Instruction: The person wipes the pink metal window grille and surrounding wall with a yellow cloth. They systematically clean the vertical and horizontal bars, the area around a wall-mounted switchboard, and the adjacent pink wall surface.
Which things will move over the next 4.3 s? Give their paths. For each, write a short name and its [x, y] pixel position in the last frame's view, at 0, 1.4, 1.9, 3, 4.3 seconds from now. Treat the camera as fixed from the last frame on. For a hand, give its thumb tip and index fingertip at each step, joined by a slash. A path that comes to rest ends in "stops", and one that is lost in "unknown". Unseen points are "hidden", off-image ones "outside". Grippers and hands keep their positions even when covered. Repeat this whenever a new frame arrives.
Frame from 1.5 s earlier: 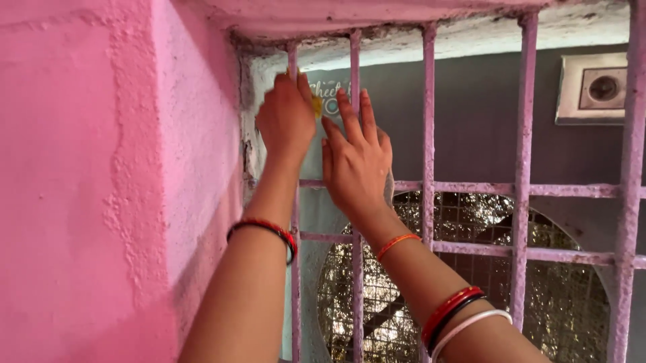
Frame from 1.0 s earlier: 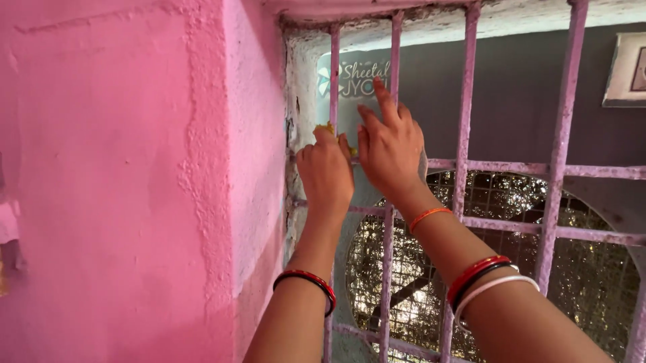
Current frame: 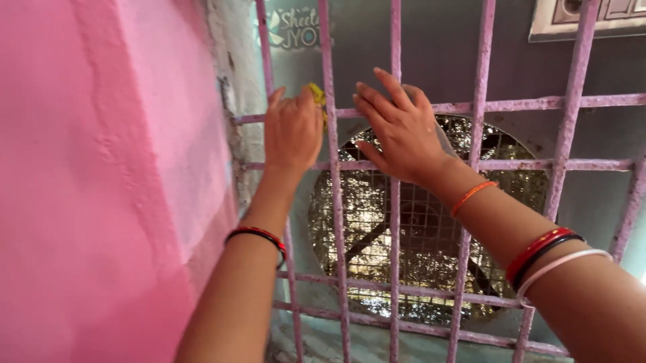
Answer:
yellow cloth: [317, 98] hidden [336, 105] hidden [396, 98]
left hand: [318, 106]/[312, 100] [382, 105]/[374, 103] [384, 111]/[382, 101] [463, 96]/[442, 110] [436, 110]/[442, 105]
right hand: [361, 143]/[359, 97] [378, 118]/[402, 65] [371, 136]/[389, 75] [471, 131]/[505, 84] [457, 178]/[497, 108]

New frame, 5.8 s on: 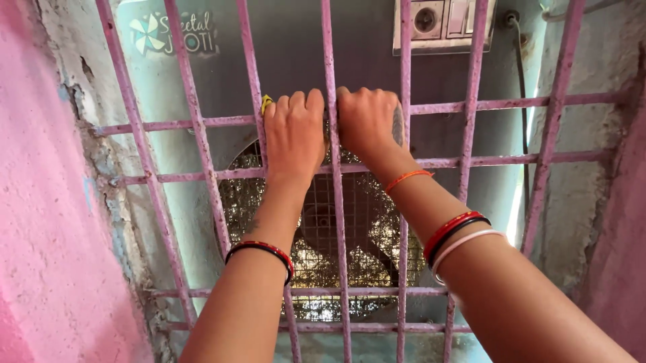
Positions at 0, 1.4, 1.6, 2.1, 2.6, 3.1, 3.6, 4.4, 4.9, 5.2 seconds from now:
yellow cloth: [266, 103] hidden [300, 134] hidden hidden hidden [273, 96] [226, 106] [198, 111] [199, 110]
left hand: [307, 112]/[312, 110] [309, 118]/[309, 114] [312, 140]/[305, 134] [313, 117]/[315, 109] [311, 125]/[309, 114] [312, 125]/[311, 117] [295, 121]/[295, 116] [285, 96]/[248, 118] [273, 103]/[253, 114] [279, 116]/[250, 119]
right hand: [350, 114]/[348, 110] [346, 134]/[352, 117] [345, 138]/[351, 118] [345, 128]/[353, 114] [353, 126]/[356, 113] [345, 129]/[354, 115] [343, 108]/[337, 75] [284, 142]/[293, 105] [287, 136]/[291, 115] [292, 133]/[291, 117]

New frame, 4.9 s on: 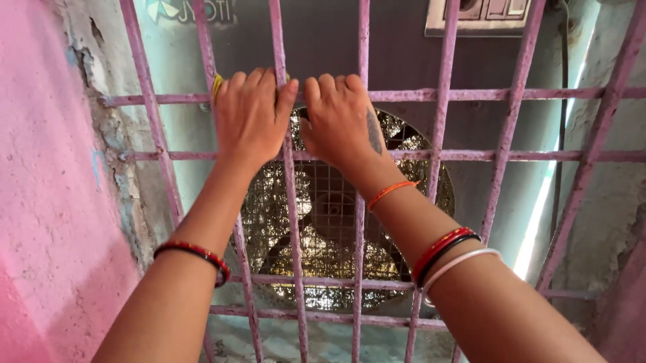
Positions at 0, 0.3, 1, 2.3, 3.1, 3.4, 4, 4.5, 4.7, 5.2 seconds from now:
yellow cloth: [218, 85] [219, 84] [286, 77] [222, 80] [292, 79] [223, 84] [294, 79] [223, 82] [290, 79] [220, 75]
left hand: [298, 80]/[275, 92] [304, 95]/[272, 96] [300, 81]/[270, 101] [303, 108]/[277, 92] [294, 92]/[276, 97] [303, 116]/[274, 86] [301, 108]/[270, 102] [305, 113]/[273, 90] [307, 83]/[274, 104] [278, 83]/[271, 84]

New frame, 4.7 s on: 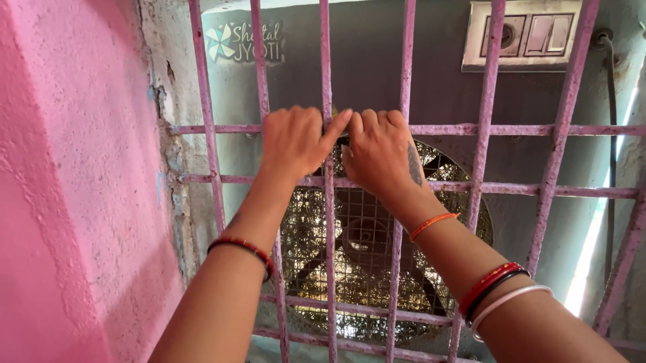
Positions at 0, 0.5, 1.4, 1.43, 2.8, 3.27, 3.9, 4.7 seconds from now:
yellow cloth: [333, 113] [273, 110] [254, 105] [255, 105] [251, 132] [263, 135] [262, 134] [257, 128]
left hand: [349, 117]/[316, 135] [323, 118]/[317, 118] [251, 108]/[247, 92] [251, 108]/[249, 96] [238, 123]/[234, 117] [254, 125]/[258, 113] [250, 132]/[252, 118] [244, 138]/[247, 117]
right hand: [350, 146]/[357, 126] [349, 145]/[360, 129] [290, 143]/[295, 113] [293, 143]/[294, 117] [291, 149]/[306, 127] stops

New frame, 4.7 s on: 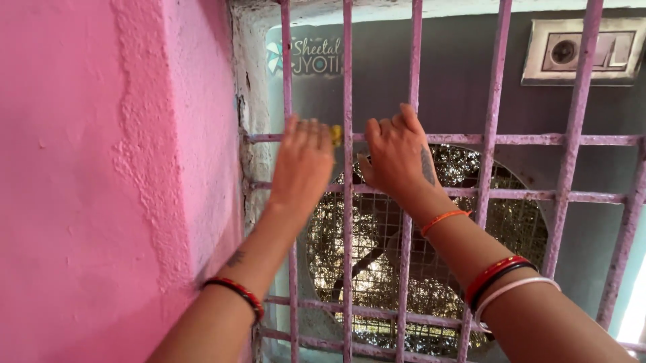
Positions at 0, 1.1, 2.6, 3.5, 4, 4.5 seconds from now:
yellow cloth: [335, 134] [294, 130] [363, 83] [353, 1] [354, 103] [352, 114]
left hand: [322, 144]/[325, 124] [289, 130]/[283, 128] [371, 102]/[368, 74] [357, 18]/[333, 8] [349, 109]/[340, 105] [352, 126]/[341, 120]
right hand: [363, 157]/[377, 134] [363, 155]/[380, 136] [352, 166]/[369, 133] [356, 157]/[371, 127] [365, 147]/[388, 94] [363, 153]/[377, 105]

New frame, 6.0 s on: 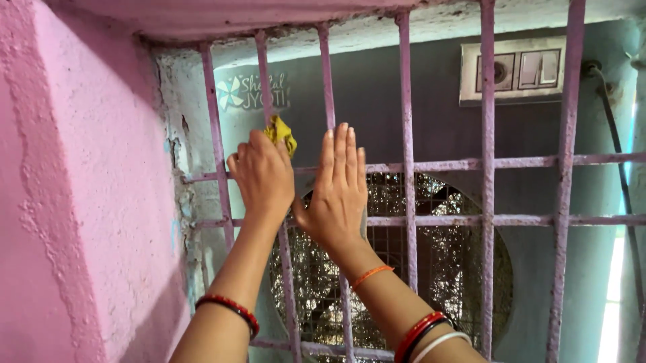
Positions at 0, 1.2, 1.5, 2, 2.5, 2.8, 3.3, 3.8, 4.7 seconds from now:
yellow cloth: [282, 134] [279, 91] [284, 153] [349, 127] [341, 46] [343, 91] [347, 151] [338, 48] [347, 150]
left hand: [281, 141]/[268, 141] [277, 102]/[263, 98] [282, 156]/[267, 158] [348, 134]/[329, 123] [337, 36]/[328, 45] [339, 76]/[348, 91] [348, 152]/[334, 154] [338, 46]/[317, 45] [347, 150]/[335, 152]
right hand: [299, 189]/[335, 130] [300, 187]/[344, 136] [308, 210]/[345, 134] [380, 155]/[393, 101] [382, 153]/[404, 102] [382, 155]/[403, 105] [380, 159]/[413, 104] [378, 158]/[413, 103] [378, 157]/[426, 102]

